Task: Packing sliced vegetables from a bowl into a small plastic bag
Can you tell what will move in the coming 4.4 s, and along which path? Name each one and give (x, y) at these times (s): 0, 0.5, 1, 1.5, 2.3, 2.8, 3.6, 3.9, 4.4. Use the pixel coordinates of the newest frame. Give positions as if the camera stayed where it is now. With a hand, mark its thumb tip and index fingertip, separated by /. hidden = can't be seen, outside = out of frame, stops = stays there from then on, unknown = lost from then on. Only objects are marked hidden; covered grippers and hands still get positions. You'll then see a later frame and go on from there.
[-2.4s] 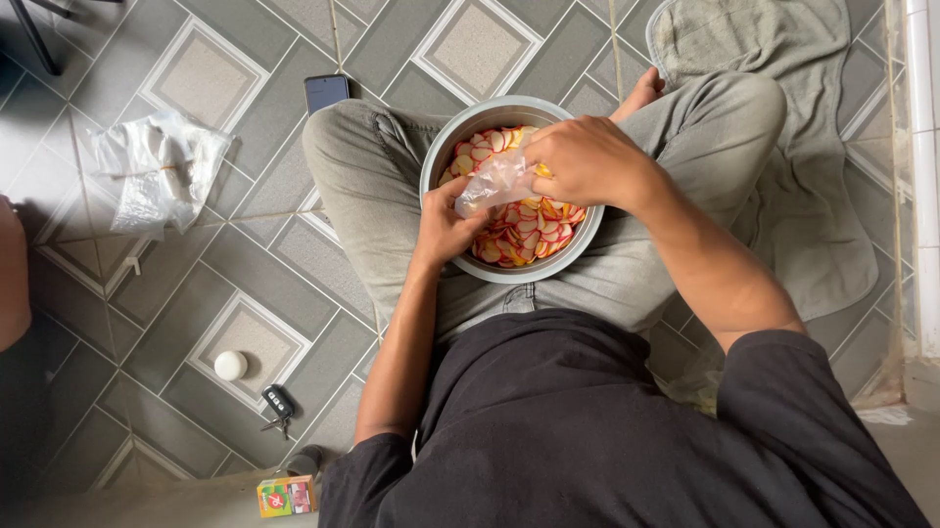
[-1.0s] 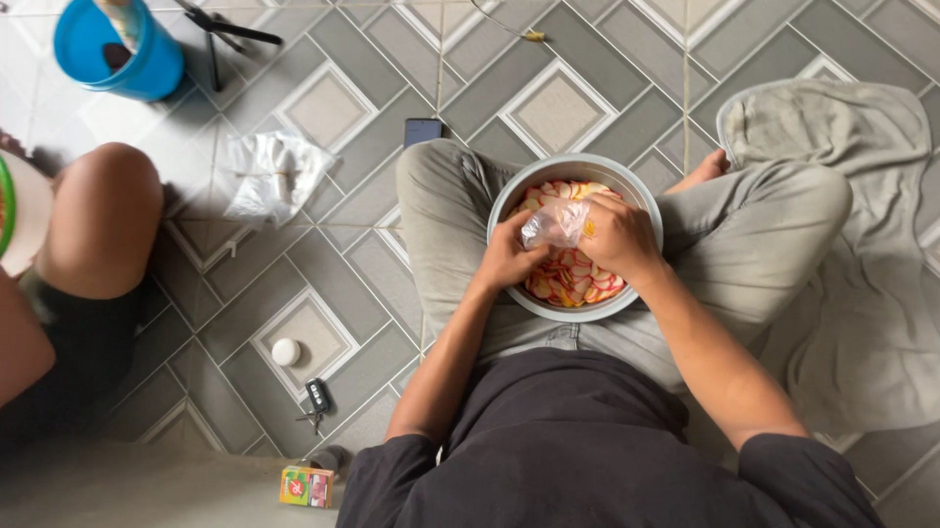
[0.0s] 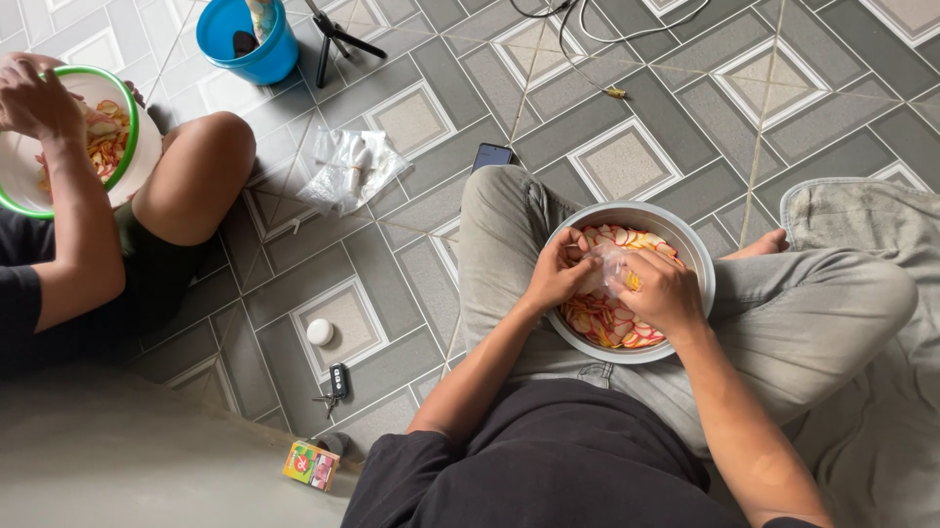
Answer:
small clear plastic bag: (608, 268) (606, 262) (614, 273) (606, 272) (611, 277) (605, 281) (610, 281) (622, 292) (624, 252)
handful of yellow vegetable slices: (633, 279) (639, 275) (661, 283) (641, 291) (637, 292) (630, 296) (657, 283) (674, 280) (705, 254)
left hand: (598, 258)/(587, 246) (591, 260)/(582, 253) (595, 263)/(589, 252) (590, 262)/(587, 251) (606, 275)/(608, 237) (608, 272)/(586, 209) (596, 267)/(586, 215) (609, 307)/(611, 240) (589, 272)/(589, 243)
right hand: (617, 280)/(617, 265) (622, 268)/(628, 270) (629, 277)/(631, 275) (619, 277)/(628, 283) (625, 288)/(629, 285) (618, 292)/(627, 294) (631, 279)/(636, 251) (643, 275)/(644, 281) (669, 243)/(667, 253)

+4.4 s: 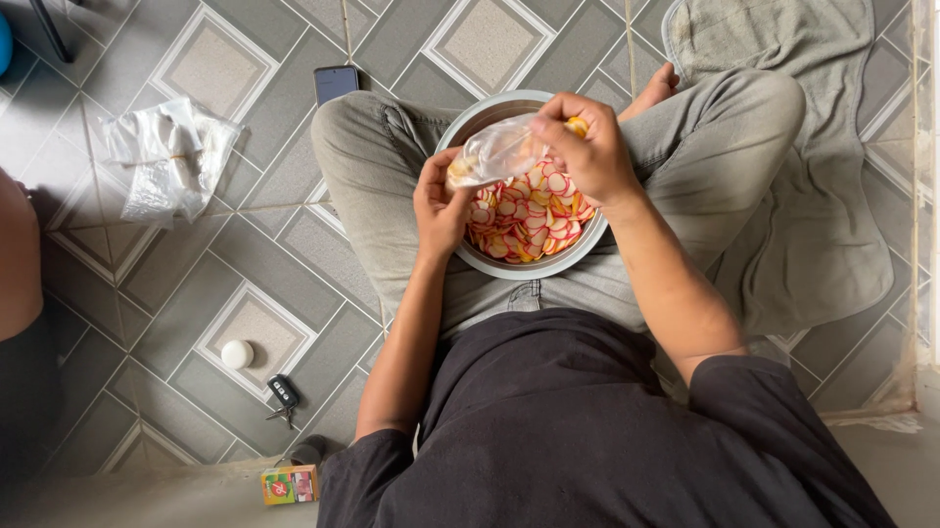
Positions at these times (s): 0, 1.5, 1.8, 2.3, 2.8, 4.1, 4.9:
small clear plastic bag: (496, 151) (506, 169) (520, 175) (534, 181) (548, 176) (455, 154) (505, 115)
handful of yellow vegetable slices: (576, 128) (604, 123) (589, 160) (598, 151) (603, 146) hidden (557, 141)
left hand: (472, 184)/(460, 151) (510, 210)/(487, 176) (514, 216)/(497, 181) (521, 219)/(511, 181) (530, 213)/(521, 170) (482, 175)/(455, 154) (502, 144)/(480, 96)
right hand: (536, 127)/(538, 139) (581, 101)/(554, 111) (560, 159)/(576, 175) (560, 149)/(581, 168) (570, 146)/(591, 164) (583, 129)/(579, 165) (555, 151)/(540, 155)

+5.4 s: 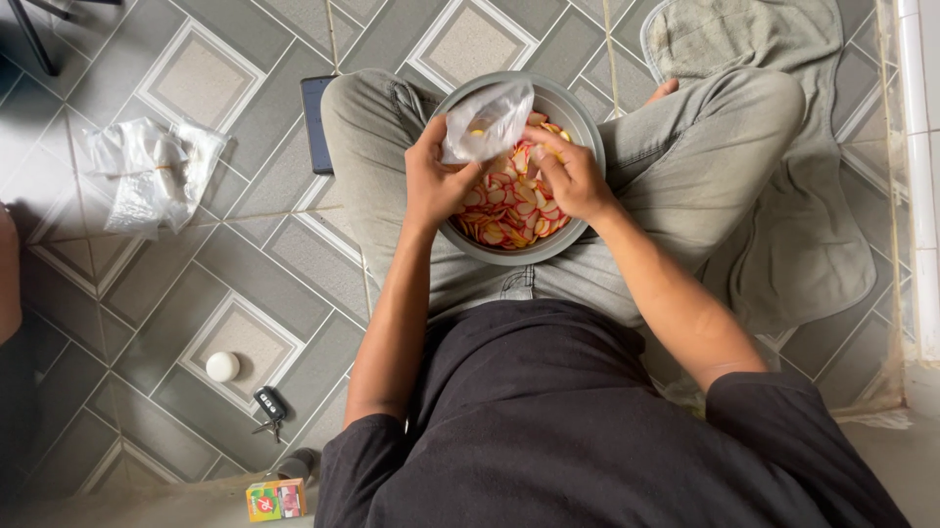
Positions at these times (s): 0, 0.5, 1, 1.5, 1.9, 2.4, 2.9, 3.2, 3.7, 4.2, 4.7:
small clear plastic bag: (486, 122) (519, 146) (505, 152) (516, 163) (518, 156) (526, 145) (524, 153) stops
handful of yellow vegetable slices: (561, 139) (591, 131) (579, 138) (568, 144) (581, 148) (624, 121) (578, 104) (592, 99) (573, 115) (555, 130) (576, 101)
left hand: (499, 152)/(474, 127) (506, 184)/(495, 146) (506, 183)/(495, 149) (513, 199)/(506, 156) (505, 195)/(496, 154) (503, 194)/(496, 151) (502, 199)/(496, 157) (503, 198)/(494, 162) stops
right hand: (542, 151)/(522, 133) (553, 110)/(529, 84) (527, 175)/(525, 128) (535, 141)/(536, 149) (542, 182)/(565, 144) (596, 138)/(577, 123) (537, 102)/(534, 103) (545, 96)/(561, 114) (537, 102)/(532, 101) (537, 99)/(534, 107) (549, 118)/(537, 107)

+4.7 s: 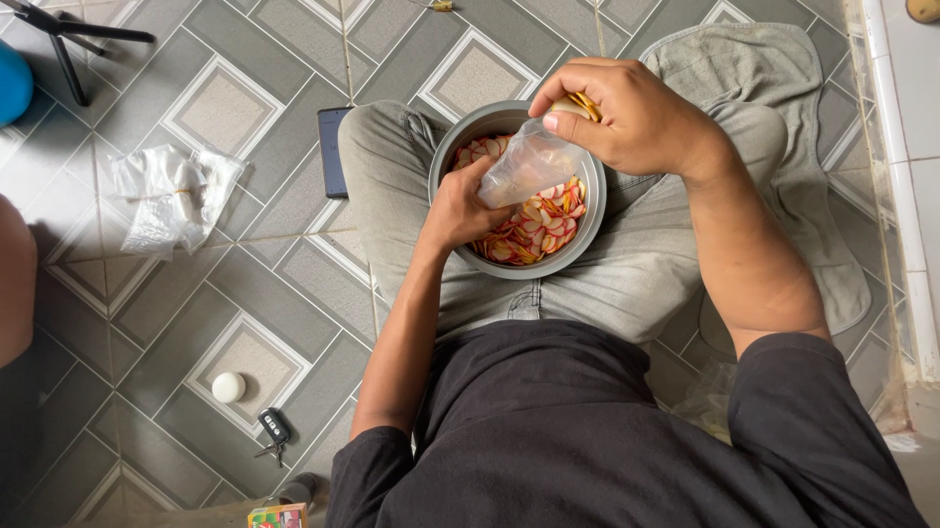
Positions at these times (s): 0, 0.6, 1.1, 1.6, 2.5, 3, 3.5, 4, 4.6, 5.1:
small clear plastic bag: (529, 164) (525, 160) (526, 156) (528, 160) (529, 152) (494, 135) (490, 130) (521, 145) (524, 154) (522, 157)
handful of yellow vegetable slices: (577, 107) (585, 107) (604, 94) (581, 115) (648, 80) (601, 110) (594, 131) (616, 96) (572, 109) (566, 105)
left hand: (510, 212)/(504, 177) (510, 211)/(504, 178) (511, 210)/(503, 177) (512, 212)/(502, 181) (512, 206)/(504, 175) (510, 187)/(491, 142) (503, 184)/(486, 144) (505, 199)/(497, 154) (507, 204)/(501, 164) (508, 205)/(501, 167)
right hand: (554, 123)/(542, 114) (544, 110)/(538, 107) (558, 86)/(546, 117) (554, 89)/(546, 115) (659, 5)/(671, 50) (619, 75)/(612, 75) (583, 125)/(572, 108) (596, 93)/(569, 94) (557, 92)/(529, 87) (554, 90)/(527, 79)

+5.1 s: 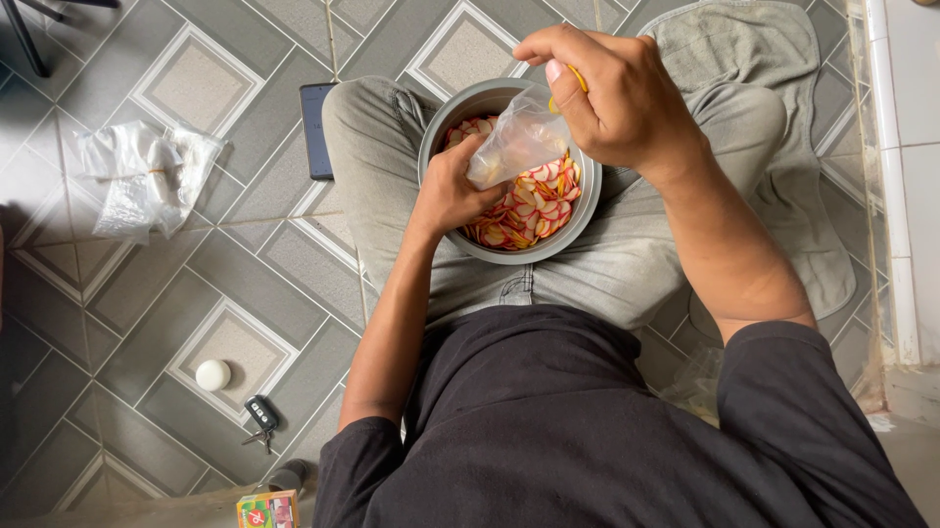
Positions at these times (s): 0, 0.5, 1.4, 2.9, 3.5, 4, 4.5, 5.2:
small clear plastic bag: (519, 139) (520, 140) (520, 144) (520, 138) (520, 137) (441, 111) (449, 121) (449, 125)
handful of yellow vegetable slices: (570, 84) (567, 74) (555, 79) (579, 61) (589, 53) (575, 118) (570, 133) (564, 151)
left hand: (503, 189)/(496, 149) (505, 191)/(497, 152) (503, 192)/(497, 151) (503, 190)/(497, 154) (504, 191)/(496, 155) (490, 165)/(463, 128) (496, 173)/(466, 145) (489, 174)/(466, 141)
right hand: (557, 68)/(529, 56) (557, 61)/(527, 50) (545, 70)/(516, 72) (559, 61)/(541, 91) (563, 64)/(554, 102) (566, 84)/(566, 117) (519, 197)/(524, 185) (575, 129)/(550, 132)

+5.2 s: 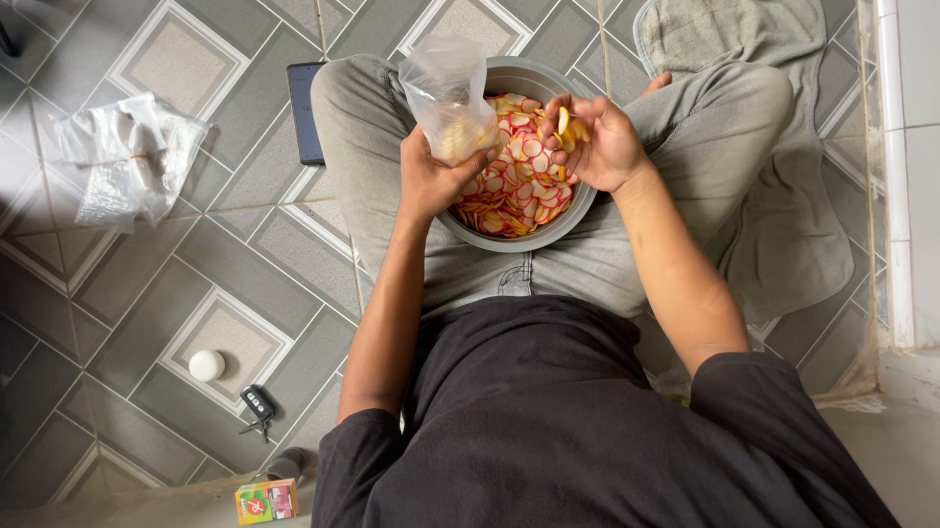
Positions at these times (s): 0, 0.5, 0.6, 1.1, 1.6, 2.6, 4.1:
small clear plastic bag: (448, 101) (454, 105) (453, 107) (450, 102) (456, 102) (457, 110) (459, 134)
left hand: (490, 154)/(466, 119) (500, 157)/(469, 128) (500, 160)/(469, 130) (502, 154)/(469, 126) (501, 155)/(468, 127) (501, 162)/(470, 134) (504, 171)/(472, 145)
right hand: (581, 106)/(555, 109) (523, 160)/(518, 143) (524, 162)/(524, 146) (555, 104)/(560, 122) (529, 172)/(539, 151) (570, 118)/(557, 130) (526, 208)/(531, 206)

